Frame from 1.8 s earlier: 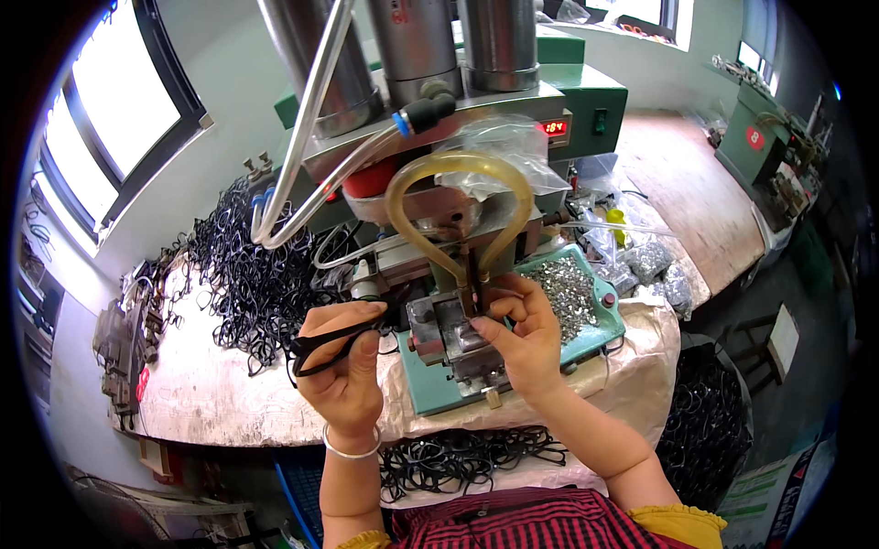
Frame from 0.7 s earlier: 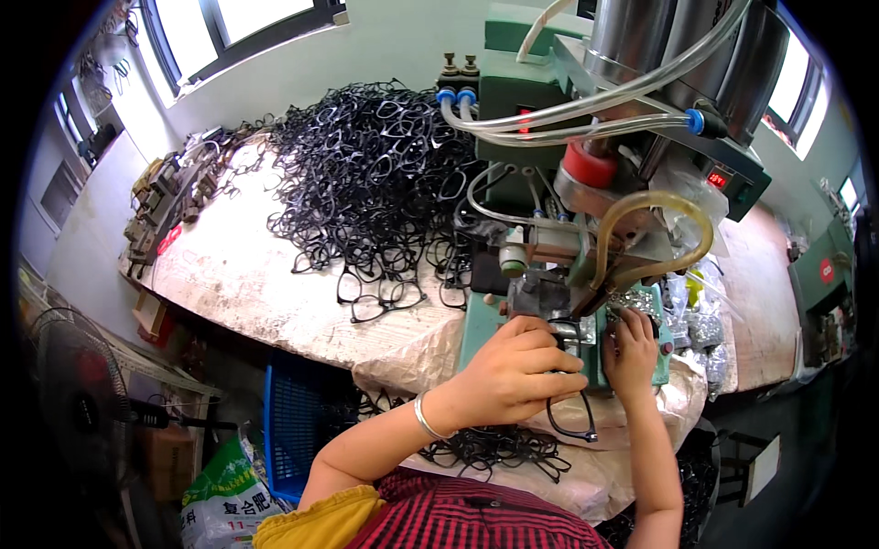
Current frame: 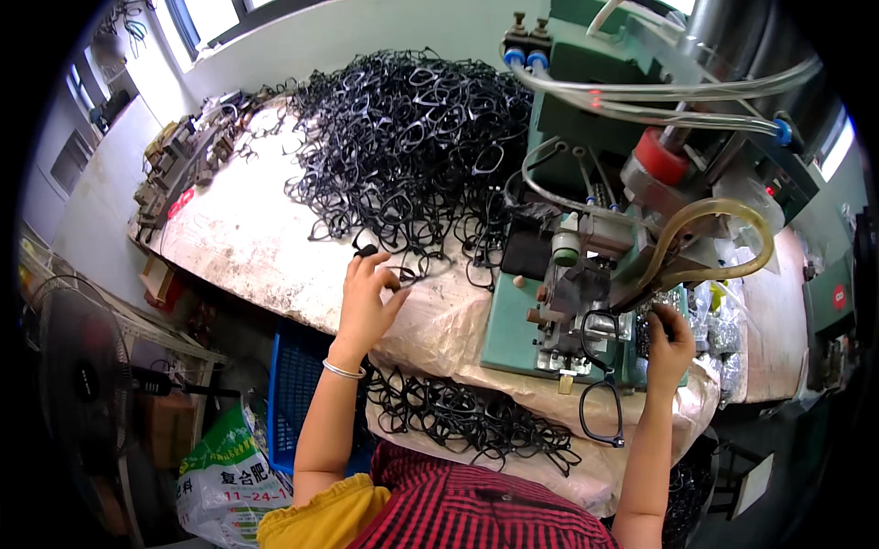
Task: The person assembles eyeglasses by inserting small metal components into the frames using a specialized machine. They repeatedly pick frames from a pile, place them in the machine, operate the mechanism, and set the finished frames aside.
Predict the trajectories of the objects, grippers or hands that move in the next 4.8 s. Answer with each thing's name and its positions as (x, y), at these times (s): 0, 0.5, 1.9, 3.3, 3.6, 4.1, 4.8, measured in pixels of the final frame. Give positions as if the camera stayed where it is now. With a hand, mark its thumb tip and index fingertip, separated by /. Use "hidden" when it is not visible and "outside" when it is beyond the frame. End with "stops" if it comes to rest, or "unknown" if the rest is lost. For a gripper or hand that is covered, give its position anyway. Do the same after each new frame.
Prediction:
black eyeglass frame: (390, 272) (383, 268) (607, 366) (617, 384) (617, 384) hidden hidden
black eyeglass frame: hidden hidden (380, 250) (384, 255) (390, 246) (507, 225) (595, 392)
left hand: (400, 287)/(392, 283) (385, 248)/(392, 258) (621, 433)/(605, 420) (373, 256)/(384, 238) (385, 254)/(389, 248) (571, 212)/(577, 220) (614, 358)/(618, 377)
right hand: (653, 319)/(657, 310) (663, 363)/(669, 356) (671, 323)/(676, 323) (665, 350)/(669, 340) (648, 313)/(669, 290) (628, 314)/(660, 273) (668, 326)/(674, 322)

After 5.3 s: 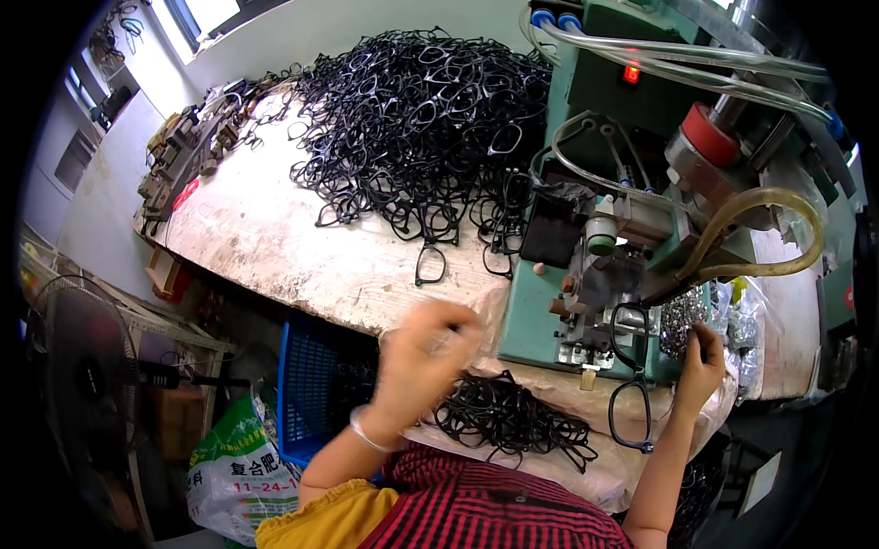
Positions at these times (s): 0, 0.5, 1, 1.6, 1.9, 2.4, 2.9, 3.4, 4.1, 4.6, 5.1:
black eyeglass frame: (433, 250) (430, 261) (444, 247) (677, 248) (642, 374) (645, 373) (638, 376) (638, 376) (638, 376) hidden hidden
black eyeglass frame: hidden hidden hidden (456, 258) (456, 258) (456, 258) (456, 258) (422, 269) (466, 258) (621, 385) (639, 375)
left hand: (484, 341)/(479, 332) (441, 250)/(429, 245) (445, 233)/(438, 230) (645, 282)/(663, 260) (627, 397)/(646, 380) (629, 399)/(646, 384) (428, 285)/(435, 267) (426, 251)/(420, 261) (511, 275)/(508, 265) (613, 385)/(634, 370) (624, 398)/(643, 383)
right hand: (692, 332)/(695, 324) (695, 346)/(700, 337) (675, 312)/(686, 294) (668, 311)/(697, 268) (682, 330)/(690, 315) (700, 327)/(702, 329) (701, 335)/(702, 325) (695, 334)/(696, 326) (666, 304)/(695, 272) (661, 332)/(680, 295) (703, 325)/(705, 321)

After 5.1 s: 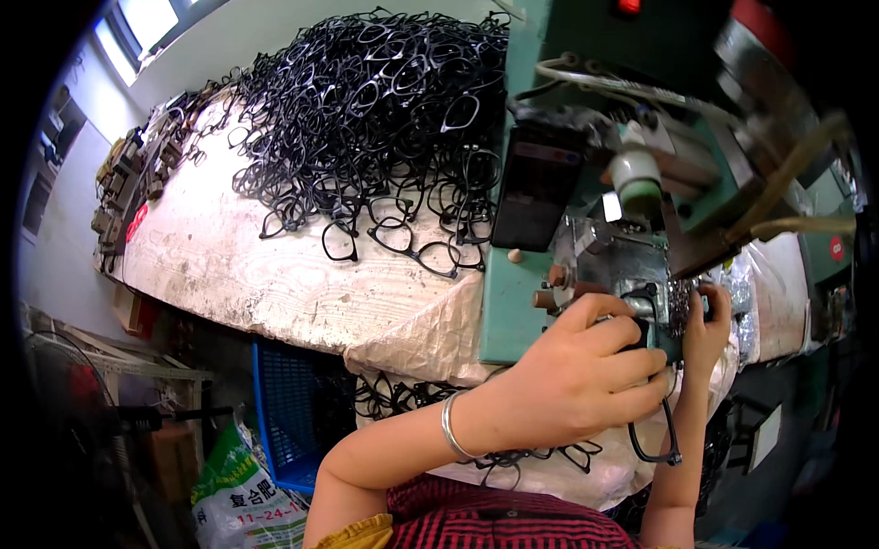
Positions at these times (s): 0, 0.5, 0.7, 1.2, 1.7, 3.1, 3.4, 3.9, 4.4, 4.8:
black eyeglass frame: (416, 247) (416, 247) (416, 247) (389, 275) (424, 256) (645, 376) (647, 374) (647, 374) (647, 374) hidden
black eyeglass frame: (339, 229) (339, 229) (339, 229) (339, 229) (339, 229) (339, 229) (352, 235) (366, 242) (398, 290) (591, 218)
left hand: (637, 401)/(658, 382) (450, 329)/(451, 304) (401, 229)/(385, 223) (378, 244)/(376, 244) (400, 242)/(416, 235) (597, 406)/(617, 388) (373, 210)/(381, 202) (373, 237)/(368, 223) (368, 251)/(387, 259) (682, 196)/(658, 186)
right hand: (699, 296)/(700, 292) (696, 308)/(698, 299) (685, 294)/(688, 281) (698, 352)/(704, 342) (662, 282)/(689, 248) (697, 299)/(695, 284) (695, 294)/(696, 279) (710, 351)/(713, 341) (667, 281)/(693, 245) (673, 291)/(693, 239)

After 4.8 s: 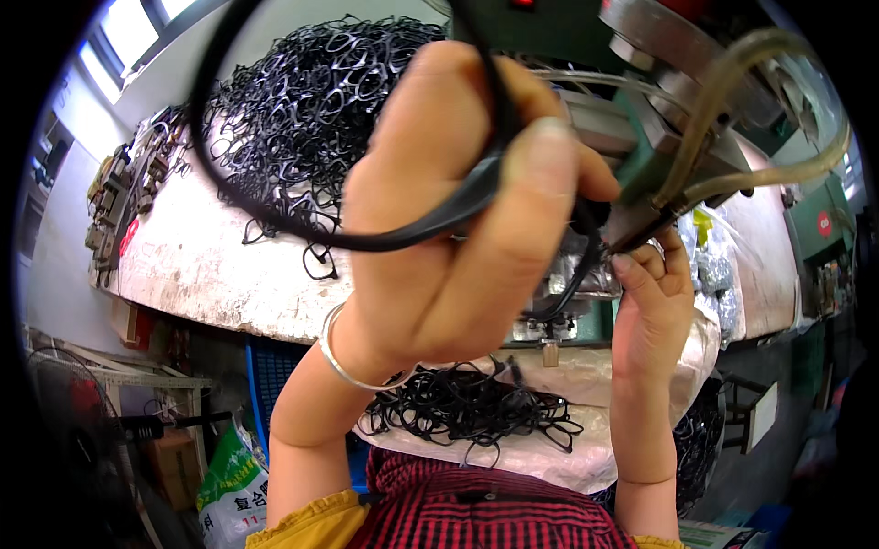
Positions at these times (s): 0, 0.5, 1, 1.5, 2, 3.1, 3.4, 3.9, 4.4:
black eyeglass frame: (439, 199) (593, 354) (592, 352) (599, 347) (599, 347) hidden hidden hidden hidden
black eyeglass frame: (373, 221) (373, 221) (373, 221) (373, 221) (370, 246) (601, 139) (604, 320) (619, 335) (630, 333)
left hand: (515, 167)/(527, 162) (603, 325)/(614, 353) (605, 323)/(612, 351) (355, 239)/(350, 228) (365, 248)/(365, 242) (557, 212)/(565, 168) (569, 332)/(592, 308) (587, 368)/(610, 350) (460, 251)/(439, 222)
right hand: (618, 266)/(642, 215) (644, 285)/(651, 276) (668, 265)/(665, 261) (660, 258)/(663, 246) (682, 330)/(685, 322) (607, 256)/(638, 207) (618, 293)/(636, 237) (661, 272)/(664, 268) (663, 280)/(664, 271)

